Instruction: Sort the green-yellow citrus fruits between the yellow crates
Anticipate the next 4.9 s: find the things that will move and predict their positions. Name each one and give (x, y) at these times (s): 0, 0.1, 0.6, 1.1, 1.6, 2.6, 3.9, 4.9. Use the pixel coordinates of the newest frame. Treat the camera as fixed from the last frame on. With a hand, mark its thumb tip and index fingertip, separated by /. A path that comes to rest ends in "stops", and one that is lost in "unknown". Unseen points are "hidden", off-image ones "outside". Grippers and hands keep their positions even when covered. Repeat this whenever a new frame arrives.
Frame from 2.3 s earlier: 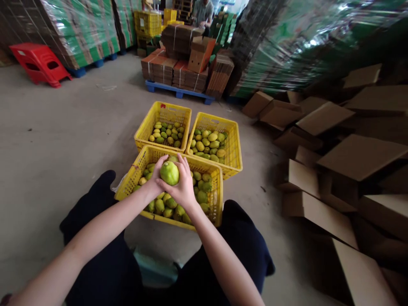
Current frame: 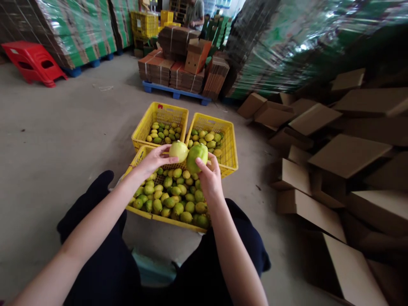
large green citrus fruit: (197, 157) (198, 156) (199, 157) (195, 167) (193, 168) (201, 158) (199, 167) (197, 163)
smooth yellow citrus fruit: (178, 152) (179, 148) (179, 150) (176, 159) (175, 160) (178, 153) (181, 161) (180, 156)
left hand: (179, 159)/(177, 147) (176, 154)/(173, 143) (170, 148)/(175, 144) (184, 157)/(181, 152) (175, 149)/(180, 160) (177, 155)/(179, 141) (186, 168)/(185, 156) (186, 161)/(184, 149)
right hand: (198, 157)/(203, 153) (198, 158)/(204, 151) (209, 156)/(204, 150) (193, 160)/(196, 158) (199, 156)/(192, 161) (190, 167)/(203, 149) (195, 161)/(198, 155) (199, 156)/(195, 157)

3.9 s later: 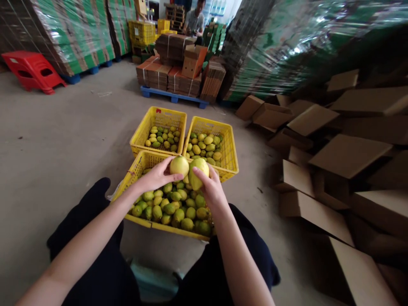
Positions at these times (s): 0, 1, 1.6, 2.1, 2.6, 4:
large green citrus fruit: (198, 173) (196, 169) (203, 167) (194, 174) (198, 175) (219, 181)
smooth yellow citrus fruit: (179, 167) (178, 162) (175, 159) (173, 164) (157, 163) (163, 198)
left hand: (185, 175)/(183, 162) (184, 167)/(182, 155) (181, 170)/(177, 150) (170, 152)/(180, 166) (154, 149)/(166, 144) (172, 174)/(173, 181)
right hand: (194, 167)/(197, 161) (198, 162)/(194, 162) (192, 172)/(211, 161) (200, 161)/(190, 166) (205, 163)/(197, 158) (226, 170)/(219, 164)

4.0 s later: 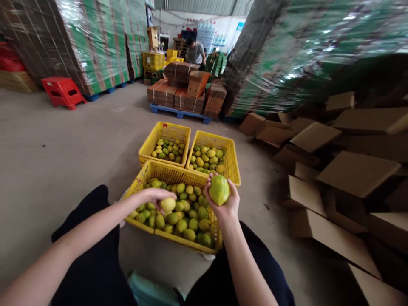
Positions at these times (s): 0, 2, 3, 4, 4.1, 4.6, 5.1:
large bumpy pale green citrus fruit: hidden hidden (169, 192) (176, 174) (179, 177) (173, 179) (178, 191)
small green-yellow citrus fruit: hidden hidden (181, 205) (200, 182) (199, 182) (190, 182) hidden
left hand: (175, 182)/(176, 189) (157, 216)/(152, 215) (175, 194)/(170, 192) (184, 183)/(182, 170) (186, 189)/(184, 169) (176, 180)/(186, 173) (178, 174)/(186, 174)
right hand: (225, 179)/(219, 173) (180, 208)/(181, 205) (178, 207)/(183, 204) (191, 184)/(198, 178) (189, 184)/(196, 177) (190, 180)/(190, 171) (167, 202)/(178, 177)

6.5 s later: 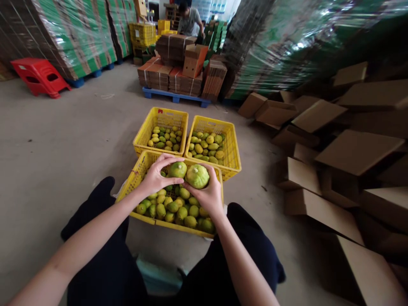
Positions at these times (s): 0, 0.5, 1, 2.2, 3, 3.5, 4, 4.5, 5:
large bumpy pale green citrus fruit: (197, 176) (196, 177) (194, 183) (195, 174) (197, 170) (193, 170) (193, 179) (210, 178) (200, 172)
small green-yellow citrus fruit: (177, 170) (177, 171) (175, 174) (165, 168) (173, 159) (174, 162) (176, 169) (172, 167) (176, 167)
left hand: (184, 182)/(185, 160) (183, 182)/(184, 163) (178, 186)/(181, 167) (165, 159)/(173, 159) (174, 162)/(169, 150) (172, 161)/(179, 149) (177, 162)/(180, 160) (171, 162)/(179, 164) (179, 165)/(180, 163)
right hand: (184, 182)/(197, 167) (184, 184)/(196, 169) (183, 191)/(191, 173) (203, 167)/(191, 166) (198, 169)/(202, 163) (196, 173)/(199, 163) (197, 170)/(190, 171) (216, 168)/(202, 169) (210, 164)/(199, 165)

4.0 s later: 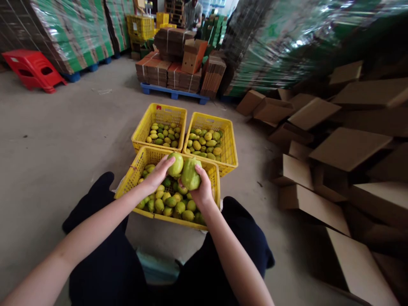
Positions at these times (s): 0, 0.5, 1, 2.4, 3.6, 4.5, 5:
large bumpy pale green citrus fruit: (191, 173) (208, 172) (198, 167) (187, 169) (193, 172) (193, 172) (201, 172)
small green-yellow citrus fruit: (175, 164) (170, 162) (174, 162) (170, 161) (175, 160) (166, 168) (157, 154)
left hand: (176, 157)/(179, 155) (169, 157)/(177, 159) (177, 160)/(178, 158) (178, 166)/(178, 157) (178, 170)/(173, 155) (160, 151)/(171, 152) (156, 145)/(165, 144)
right hand: (195, 165)/(189, 166) (213, 164)/(200, 164) (208, 159)/(197, 160) (192, 166)/(195, 165) (189, 172)/(196, 161) (202, 162)/(195, 157) (211, 162)/(204, 156)

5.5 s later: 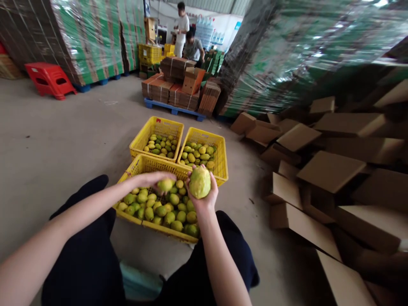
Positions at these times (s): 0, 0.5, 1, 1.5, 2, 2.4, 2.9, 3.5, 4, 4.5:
large bumpy pale green citrus fruit: (200, 183) (171, 187) (176, 189) hidden hidden hidden hidden hidden hidden hidden
large yellow-green citrus fruit: hidden hidden hidden hidden hidden hidden hidden (166, 187) (198, 184) (208, 186)
left hand: (159, 165)/(163, 166) (150, 173)/(153, 171) (150, 177)/(152, 177) (149, 185)/(150, 188) (146, 199)/(144, 198) (149, 186)/(148, 175) (149, 191)/(147, 190) (171, 178)/(173, 188) unknown
right hand: (209, 172)/(201, 168) (179, 179)/(169, 176) (176, 179)/(178, 176) (159, 224)/(160, 210) (143, 246)/(142, 241) (152, 236)/(150, 230) (151, 232)/(147, 226) (163, 191)/(171, 175) (197, 174)/(195, 175) (212, 174)/(202, 176)

